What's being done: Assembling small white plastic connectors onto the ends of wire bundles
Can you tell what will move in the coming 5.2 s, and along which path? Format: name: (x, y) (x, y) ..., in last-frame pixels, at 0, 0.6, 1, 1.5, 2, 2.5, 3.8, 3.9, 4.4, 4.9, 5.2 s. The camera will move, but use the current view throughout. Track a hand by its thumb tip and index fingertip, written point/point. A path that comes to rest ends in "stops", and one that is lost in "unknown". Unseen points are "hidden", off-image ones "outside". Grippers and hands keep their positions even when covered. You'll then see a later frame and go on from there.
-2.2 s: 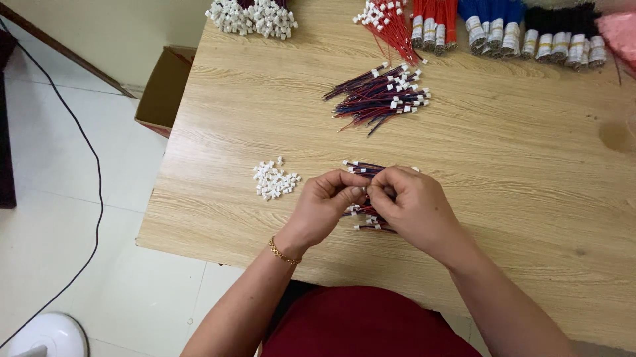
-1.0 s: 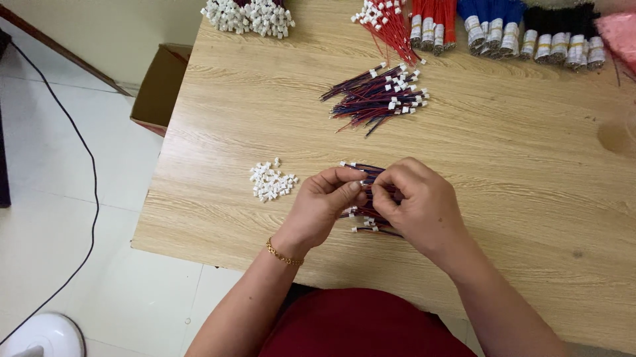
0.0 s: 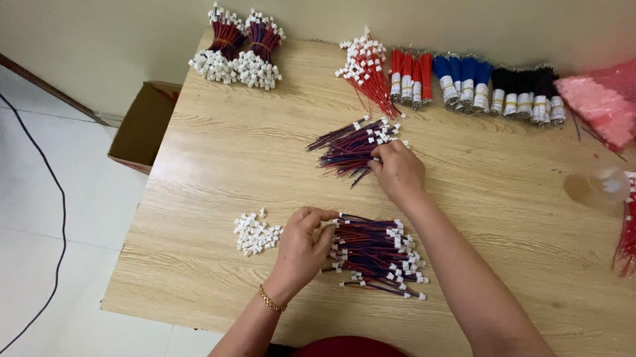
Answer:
red, blue and black wire set: (364, 162) (381, 213) (382, 240) (361, 234) (386, 230) (363, 241) (360, 231) (360, 233) (360, 230) (358, 233) (355, 242)
left hand: (332, 227)/(337, 216) (378, 210)/(386, 185) (378, 241)/(386, 234) (362, 237)/(368, 232) (346, 238)/(349, 235) (357, 247)/(359, 244) (350, 230)/(352, 230) (349, 230)/(352, 230) (348, 228)/(353, 228) (350, 230)/(352, 229) (338, 236)/(342, 235)
right hand: (373, 166)/(374, 155) (395, 211)/(392, 207) (396, 244)/(390, 243) (407, 242)/(407, 215) (431, 218)/(429, 222) (369, 247)/(366, 242) (373, 236)/(369, 228) (369, 236)/(364, 231) (367, 240)/(365, 237) (365, 245)/(365, 243) (359, 249)/(358, 244)

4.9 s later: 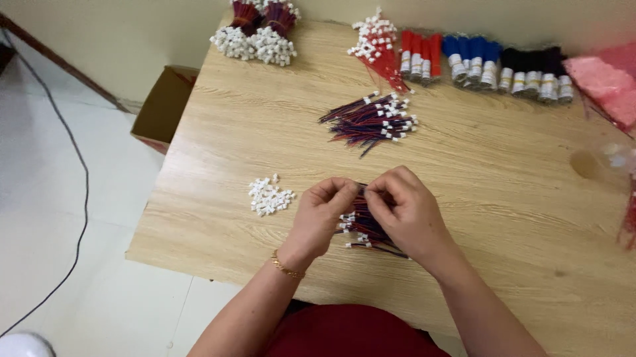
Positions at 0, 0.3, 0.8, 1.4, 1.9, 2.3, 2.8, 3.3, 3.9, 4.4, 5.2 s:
red, blue and black wire set: (364, 187) (361, 197) (377, 202) (378, 201) (378, 203) (377, 205) (371, 205) (376, 206) (364, 204) stops
small white plastic connector: hidden hidden hidden hidden hidden (287, 178) (347, 193) (347, 197) (351, 201) stops
left hand: (357, 187)/(359, 188) (345, 192)/(349, 193) (280, 174)/(274, 172) (277, 174)/(282, 171) (284, 180)/(280, 172) (288, 182)/(285, 178) (338, 195)/(342, 185) (342, 200)/(347, 190) (346, 196)/(357, 196) stops
right hand: (371, 195)/(371, 193) (365, 203)/(364, 199) (364, 202)/(362, 201) (364, 203)/(363, 203) (364, 204)/(363, 204) (363, 206)/(362, 206) (362, 209)/(361, 208) (366, 211)/(365, 210) stops

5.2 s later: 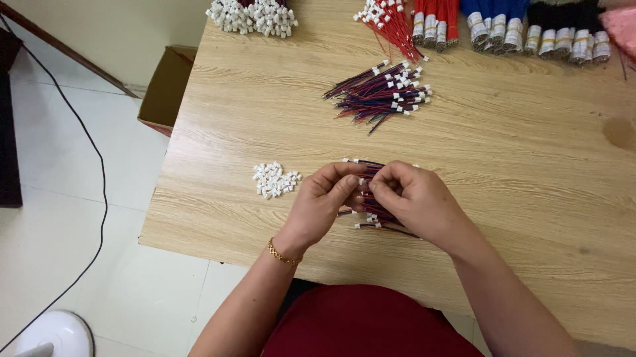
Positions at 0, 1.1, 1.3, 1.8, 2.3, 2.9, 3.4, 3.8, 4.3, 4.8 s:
red, blue and black wire set: (372, 183) (373, 182) (370, 178) (370, 177) (371, 176) (367, 172) (382, 163) (379, 160) hidden hidden
red, blue and black wire set: hidden hidden hidden hidden hidden hidden hidden (380, 103) (392, 106) (389, 151)
small white plastic connector: (362, 181) (364, 182) (360, 177) (360, 176) (361, 176) (362, 173) (350, 162) (346, 154) hidden hidden
left hand: (355, 177)/(366, 174) (359, 179)/(365, 176) (355, 174)/(362, 172) (354, 171)/(362, 170) (355, 172)/(362, 169) (357, 172)/(363, 169) (348, 169)/(349, 160) (343, 157)/(346, 150) (381, 118)/(378, 91) (363, 154)/(369, 152)
right hand: (375, 187)/(375, 191) (373, 187)/(373, 190) (374, 182)/(368, 182) (371, 183)/(374, 183) (375, 180)/(379, 183) (371, 177)/(375, 177) (401, 108)/(401, 100) (391, 105)/(391, 100) (408, 113)/(405, 102) (420, 154)/(414, 143)

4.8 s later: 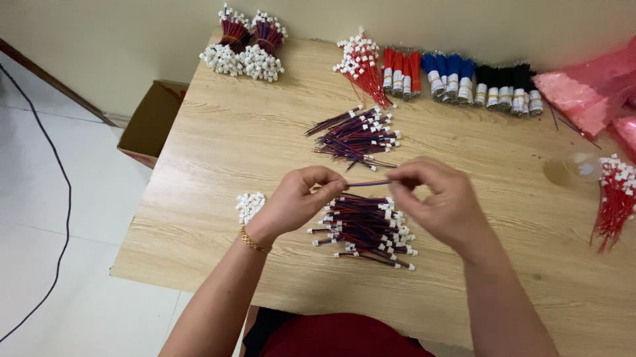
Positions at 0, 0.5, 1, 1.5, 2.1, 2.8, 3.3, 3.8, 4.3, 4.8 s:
red, blue and black wire set: (366, 183) (352, 201) (354, 202) (353, 201) (342, 217) (352, 229) (357, 226) (347, 228) stops
small white plastic connector: hidden hidden hidden hidden hidden hidden (322, 206) (333, 218) (335, 222) (339, 224)
left hand: (343, 186)/(348, 185) (344, 203)/(345, 204) (351, 208)/(349, 202) (350, 203)/(347, 200) (333, 214)/(333, 220) (283, 210)/(283, 205) (322, 213)/(320, 203) (328, 220)/(332, 214) (329, 220)/(335, 214) (334, 225)/(337, 219)
right hand: (392, 187)/(386, 177) (366, 201)/(362, 192) (358, 210)/(356, 207) (357, 208)/(357, 204) (345, 220)/(342, 211) (338, 231)/(338, 230) (345, 230)/(346, 231) (347, 232)/(349, 234) stops

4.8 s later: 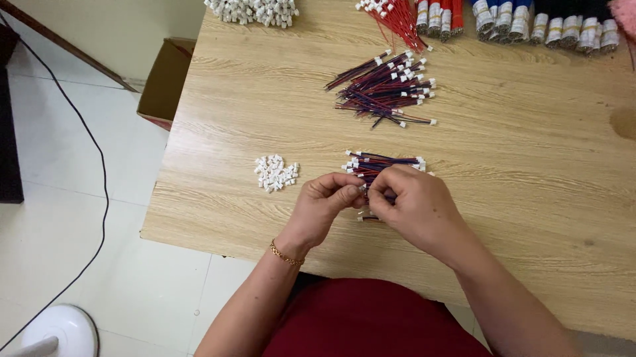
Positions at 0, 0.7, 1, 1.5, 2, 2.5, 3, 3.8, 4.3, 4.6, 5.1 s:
red, blue and black wire set: (370, 189) (366, 184) (368, 183) (367, 183) (384, 169) (386, 152) hidden hidden hidden hidden hidden
red, blue and black wire set: (405, 118) (405, 118) (405, 118) (405, 118) (405, 118) (416, 116) (403, 165) (369, 169) (367, 171) (367, 173) (362, 175)
small white plastic connector: (362, 187) (357, 178) (358, 180) (359, 180) (356, 164) hidden hidden hidden hidden hidden hidden
left hand: (356, 188)/(360, 181) (351, 176)/(356, 173) (352, 178)/(357, 175) (354, 178)/(359, 174) (356, 169)/(358, 163) (349, 148)/(354, 133) (396, 166)/(401, 154) (361, 175)/(361, 180) (351, 166)/(359, 166) (358, 175)/(359, 173) (351, 178)/(352, 176)
right hand: (371, 193)/(375, 195) (366, 196)/(365, 192) (371, 184)/(371, 187) (371, 179)/(373, 185) (393, 151)/(394, 144) (432, 128)/(432, 121) (409, 167)/(407, 160) (383, 172)/(381, 162) (377, 178)/(379, 176) (374, 180)/(377, 179) (373, 182)/(368, 169)

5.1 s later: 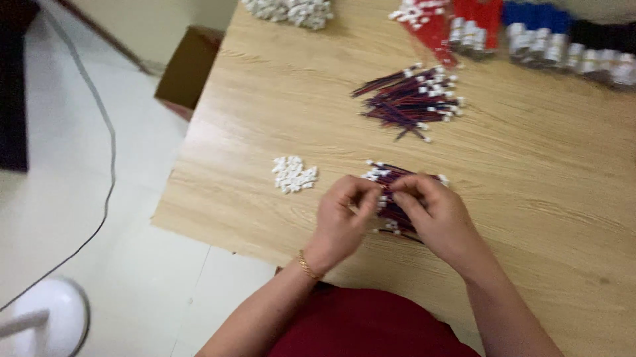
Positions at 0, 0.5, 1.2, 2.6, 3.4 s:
red, blue and black wire set: (388, 188) (401, 202) (406, 204) (397, 204) (391, 204)
small white plastic connector: hidden hidden (360, 174) (381, 199) (384, 202)
left hand: (375, 189)/(376, 188) (328, 173)/(319, 160) (357, 179)/(354, 174) (375, 197)/(381, 190) (381, 200)/(388, 195)
right hand: (396, 196)/(393, 182) (387, 200)/(386, 199) (393, 205)/(391, 205) stops

